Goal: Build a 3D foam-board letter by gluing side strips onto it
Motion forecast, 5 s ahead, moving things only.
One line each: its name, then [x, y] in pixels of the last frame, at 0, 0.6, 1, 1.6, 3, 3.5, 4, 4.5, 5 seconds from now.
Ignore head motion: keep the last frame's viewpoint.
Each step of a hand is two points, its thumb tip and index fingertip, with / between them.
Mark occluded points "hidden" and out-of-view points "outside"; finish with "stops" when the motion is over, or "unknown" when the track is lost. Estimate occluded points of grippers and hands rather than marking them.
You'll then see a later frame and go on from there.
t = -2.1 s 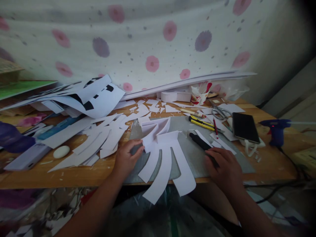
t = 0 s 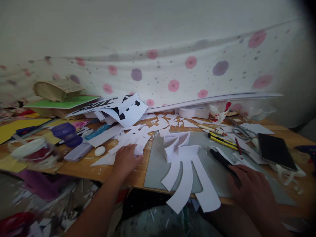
white foam-board side strip: [138, 151] [145, 152] [194, 200] [183, 185] [175, 156] [175, 156] [174, 156] [180, 153] [182, 153]
left hand: [140, 155]/[137, 147] [141, 164]/[138, 153] [173, 212]/[183, 208] [174, 207]/[176, 198] [161, 156]/[170, 154] [162, 157]/[171, 155] [163, 157]/[172, 154] stops
right hand: [229, 175]/[229, 166] [234, 174]/[232, 168] [208, 200]/[203, 177] [187, 175]/[183, 166] [186, 156]/[180, 156] [184, 156]/[178, 153] [182, 154]/[179, 152] [206, 154]/[202, 147] [230, 165]/[227, 154]

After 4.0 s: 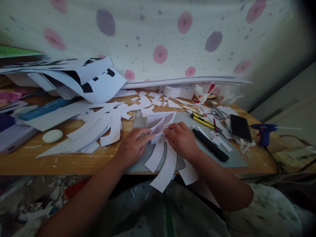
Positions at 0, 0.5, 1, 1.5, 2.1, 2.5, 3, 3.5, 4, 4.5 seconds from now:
white foam-board side strip: [159, 138] [166, 135] [167, 134] [168, 132] [168, 133] [168, 133] [168, 132] [207, 140] [217, 148] [217, 146]
black utility knife: [211, 145] [211, 145] [206, 139] [177, 162] [174, 162] [172, 159] [171, 159] [198, 164] [223, 169] [221, 166]
left hand: [146, 139]/[156, 136] [146, 140]/[156, 136] [148, 139]/[156, 135] [147, 140]/[155, 136] [146, 140]/[156, 135] [149, 141]/[155, 135] [153, 135]/[154, 138] [192, 138]/[193, 141] [205, 146]/[205, 149] [204, 145]/[204, 148]
right hand: [167, 135]/[164, 133] [191, 134]/[187, 127] [209, 143]/[207, 133] [179, 165]/[172, 147] [175, 163]/[167, 146] stops

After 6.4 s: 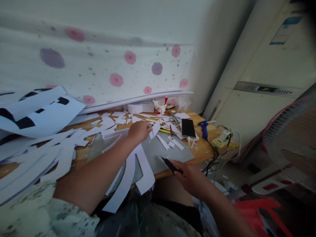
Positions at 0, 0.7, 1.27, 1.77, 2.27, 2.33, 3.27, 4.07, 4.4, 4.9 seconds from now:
white foam-board side strip: [150, 132] [114, 139] [99, 165] [102, 166] [106, 167] [109, 167] [108, 173] [107, 174] [107, 178] [107, 184]
black utility knife: [173, 167] [159, 146] [164, 151] stops
blue hot glue gun: [204, 128] [204, 128] [204, 128] [203, 126] [178, 163] [171, 173] [151, 193] [159, 182] [164, 177] [163, 177]
small white foam-board offcut: [156, 128] [148, 133] stops
left hand: [151, 129]/[149, 132] [115, 139]/[114, 143] [91, 163]/[92, 166] unknown
right hand: [177, 172]/[169, 161] [163, 150]/[162, 143] [194, 136]/[193, 134] [201, 126]/[204, 127] unknown

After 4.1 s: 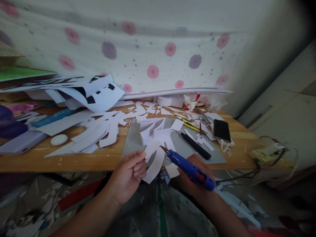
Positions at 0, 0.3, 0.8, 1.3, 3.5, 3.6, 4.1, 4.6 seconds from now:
white foam-board side strip: [152, 149] [152, 152] [153, 156] [151, 153] hidden hidden [152, 142] [149, 139]
blue hot glue gun: [190, 170] [197, 168] [196, 168] [196, 168] [240, 134] [242, 137] stops

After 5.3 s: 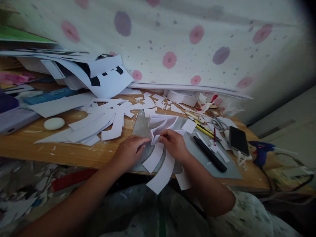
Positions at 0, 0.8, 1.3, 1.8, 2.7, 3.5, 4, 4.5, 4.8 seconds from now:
left hand: [144, 145]/[150, 141] [145, 146]/[152, 139] [145, 147]/[152, 140] [145, 149]/[153, 141] [146, 149]/[153, 141] [141, 150]/[152, 136] stops

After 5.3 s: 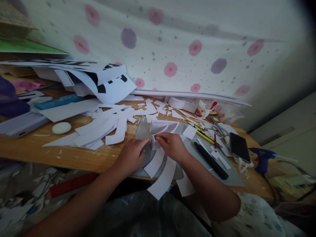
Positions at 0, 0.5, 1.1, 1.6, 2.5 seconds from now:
white foam-board letter: [164, 153] [164, 153] [164, 153] [164, 153] [170, 145]
left hand: [142, 151]/[150, 140] [141, 153]/[153, 137] [141, 151]/[153, 136] [140, 152]/[154, 138] [142, 148]/[146, 132]
right hand: [158, 139]/[154, 141] [157, 138]/[154, 142] [162, 143]/[157, 140] [161, 145]/[155, 142] [192, 185]/[188, 169]

